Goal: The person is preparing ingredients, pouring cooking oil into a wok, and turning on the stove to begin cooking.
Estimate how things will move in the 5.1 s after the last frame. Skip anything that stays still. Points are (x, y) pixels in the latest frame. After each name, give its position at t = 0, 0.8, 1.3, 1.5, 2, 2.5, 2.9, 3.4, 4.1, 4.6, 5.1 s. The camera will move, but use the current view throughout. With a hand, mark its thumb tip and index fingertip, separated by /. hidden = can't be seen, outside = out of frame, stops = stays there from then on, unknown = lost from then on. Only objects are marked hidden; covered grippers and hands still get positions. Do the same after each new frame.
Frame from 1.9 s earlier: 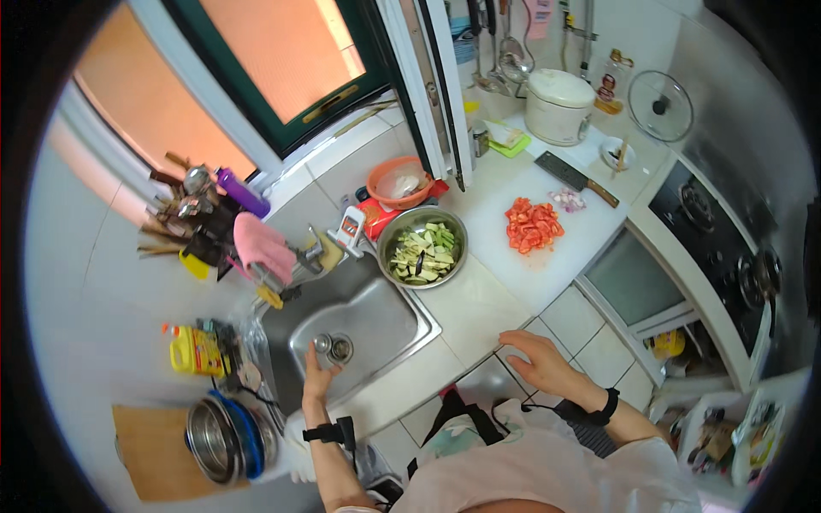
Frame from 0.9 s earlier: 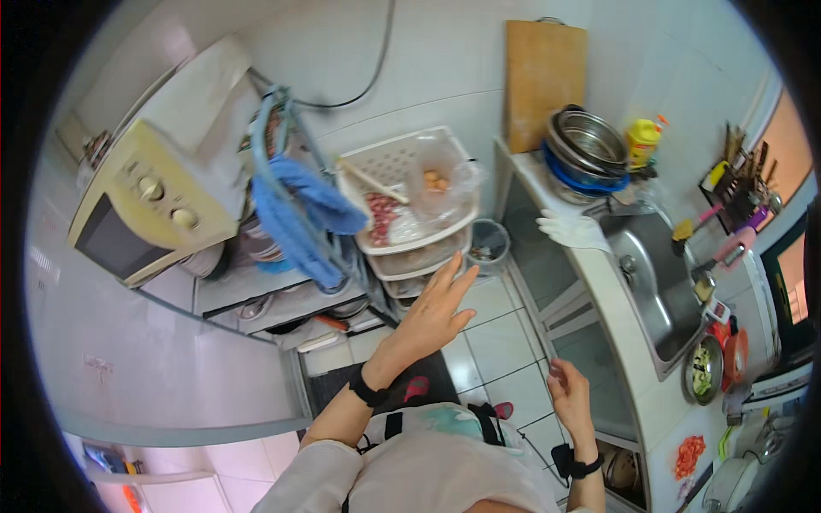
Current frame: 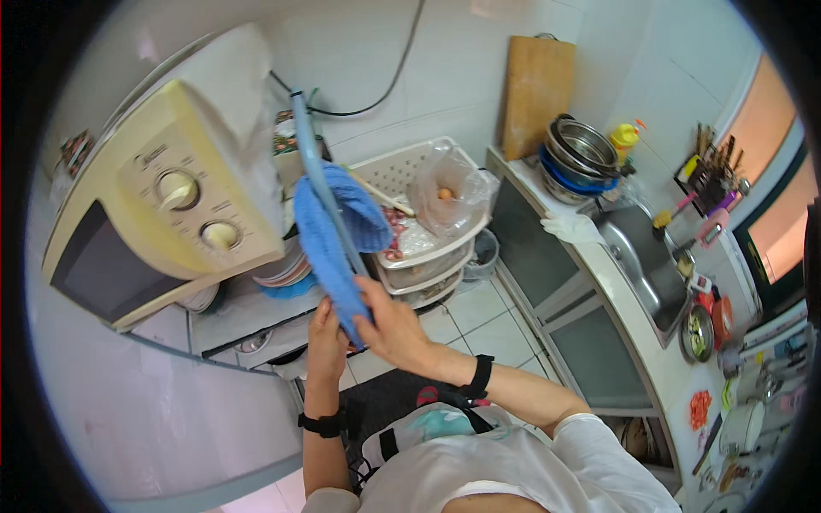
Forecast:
blue towel: (336, 244) (326, 240) (334, 243) (332, 247) (338, 229) (337, 226) (351, 227) (328, 226) (320, 236) (318, 218) (321, 221)
left hand: (335, 303)/(346, 290) (318, 301)/(311, 288) (300, 295)/(324, 283) (300, 290)/(326, 280) (307, 271)/(339, 261) (282, 258)/(328, 248) (285, 250)/(331, 243) (292, 283)/(311, 261) (285, 291)/(328, 272) (372, 296)/(321, 244) (295, 284)/(336, 270)
right hand: (362, 319)/(363, 280) (333, 299)/(345, 249) (311, 311)/(324, 253) (297, 297)/(306, 238) (302, 245)/(332, 190) (314, 295)/(328, 221) (301, 269)/(304, 211) (337, 251)/(387, 192) (328, 262)/(341, 224) (322, 238)/(332, 224) (327, 282)/(334, 224)

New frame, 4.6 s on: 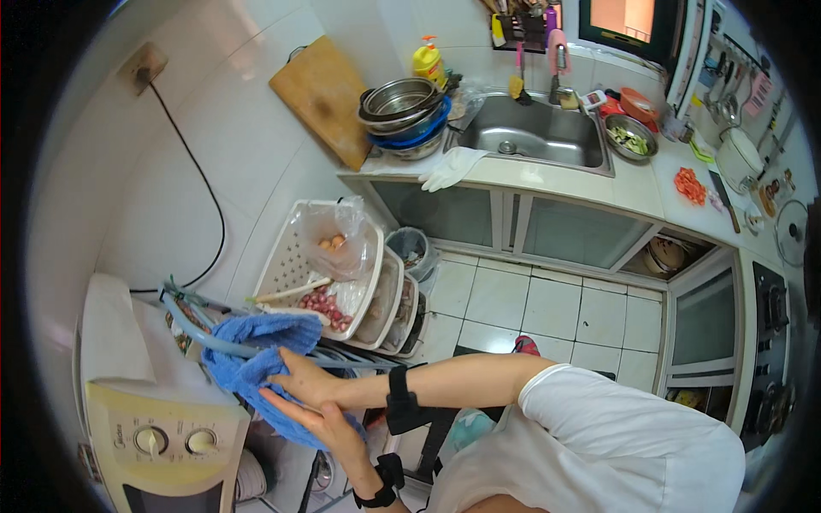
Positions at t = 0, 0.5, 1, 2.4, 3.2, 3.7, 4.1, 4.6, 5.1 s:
blue towel: (257, 364) (262, 363) (294, 344) stops
black wok with orange handle: hidden hidden hidden (357, 455) (357, 455) (357, 455) (355, 458) (354, 465) (406, 465)
left hand: (321, 396)/(266, 386) (277, 429)/(294, 393) (325, 417)/(289, 405) (391, 503)/(397, 501) (493, 487)/(496, 488) (521, 492)/(524, 491) (528, 488)/(531, 487) (520, 498)/(523, 497) outside
right hand: (270, 376)/(269, 359) (302, 403)/(264, 362) (410, 374)/(368, 342) (640, 372)/(638, 363) (456, 415)/(445, 406) (394, 406)/(374, 396) (401, 416)/(391, 407) (404, 434)/(400, 429) (504, 429)/(497, 422)

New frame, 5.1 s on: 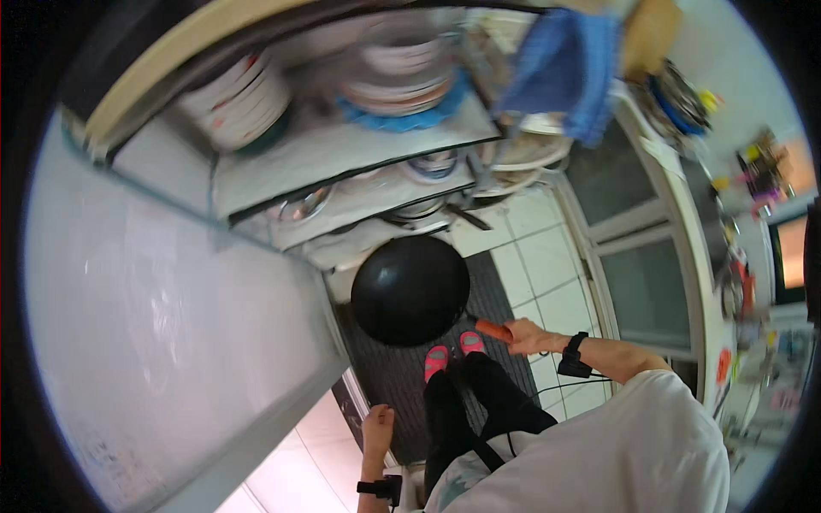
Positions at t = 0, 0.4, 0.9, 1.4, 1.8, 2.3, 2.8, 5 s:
black wok with orange handle: (410, 290) (570, 344) (678, 436) (687, 486) (678, 505) (673, 509) (669, 507) (676, 511)
left hand: (393, 412)/(388, 409) (409, 361)/(407, 363) (614, 372)/(607, 366) (665, 394)/(659, 388) (682, 403)/(679, 398) (688, 414)/(685, 411) (683, 423)/(680, 420) (718, 388)/(714, 386)
right hand: (513, 349)/(511, 338) (570, 445)/(572, 440) (611, 499)/(614, 492) (640, 510)/(640, 509) outside outside outside (714, 476)/(710, 477)

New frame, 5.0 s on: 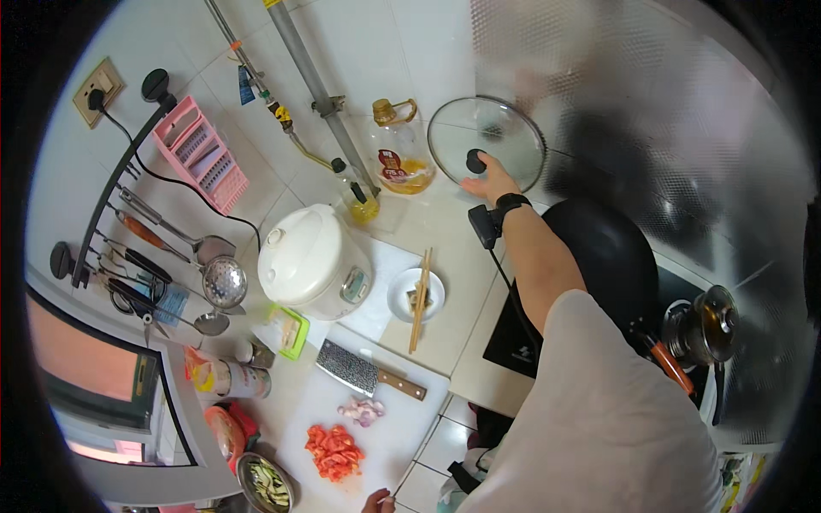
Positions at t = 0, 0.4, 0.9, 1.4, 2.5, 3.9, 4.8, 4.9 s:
glass lid with black knob: (486, 146) (483, 150) (476, 143) (480, 141) (533, 505) (500, 489) (484, 499) (482, 503)
left hand: (388, 502)/(387, 492) (395, 499)/(394, 492) (396, 503)/(395, 496) outside outside (421, 494)/(401, 486) (389, 486)/(378, 473) (389, 490)/(377, 477)
right hand: (467, 165)/(467, 159) (467, 158)/(467, 173) (463, 153)/(460, 161) (480, 173)/(467, 185) (540, 510)/(534, 498) (509, 499)/(502, 483) (491, 509)/(486, 503) (487, 512)/(483, 506)

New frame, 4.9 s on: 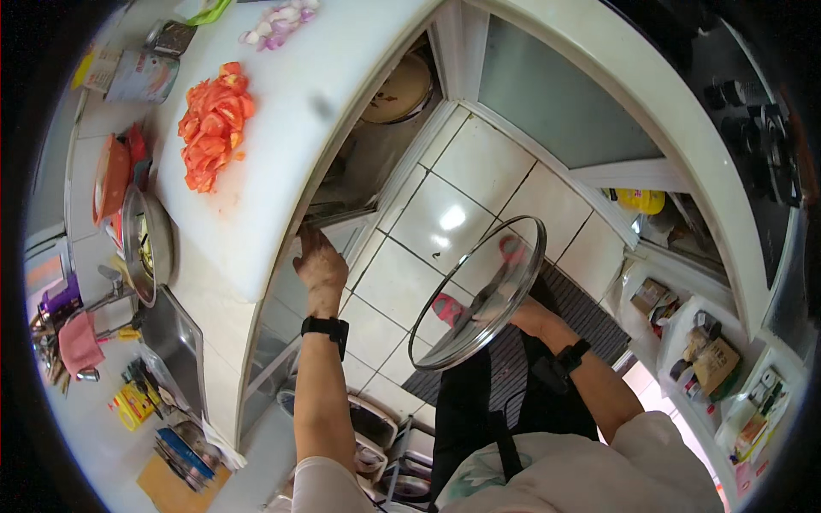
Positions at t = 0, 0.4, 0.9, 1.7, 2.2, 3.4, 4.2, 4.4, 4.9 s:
glass lid with black knob: (477, 294) (470, 289) (446, 257) (487, 259) (483, 272) (471, 274) (434, 214) (424, 209) (418, 197)
frosted glass sliding cabinet door: (285, 308) (291, 299) (302, 287) stops
left hand: (330, 255)/(314, 229) (338, 256)/(316, 228) (358, 277)/(388, 278) (452, 433)/(449, 427) (469, 471)/(469, 468) (545, 422)/(556, 409) (422, 289)/(426, 268) (366, 248)/(390, 232) (383, 229)/(387, 218)
right hand: (483, 317)/(475, 302) (474, 309)/(468, 299) (440, 271)/(434, 263) (490, 274)/(483, 273) (487, 288)/(485, 283) (474, 285)/(469, 282) (432, 232)/(428, 222) (418, 222)/(415, 214) (417, 208)/(413, 204)

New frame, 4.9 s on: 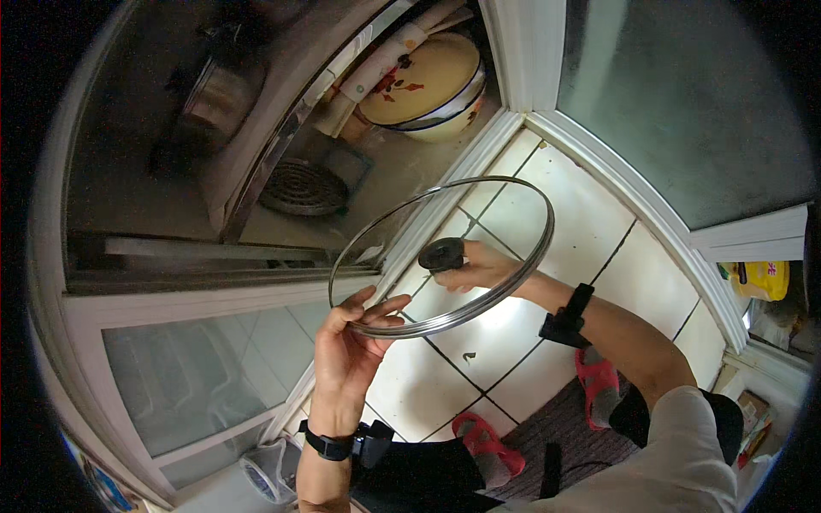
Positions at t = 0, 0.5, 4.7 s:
glass lid with black knob: (441, 256) (433, 271) (308, 176)
right hand: (437, 278)/(434, 269) (536, 258)/(524, 195) (305, 209)/(300, 191)

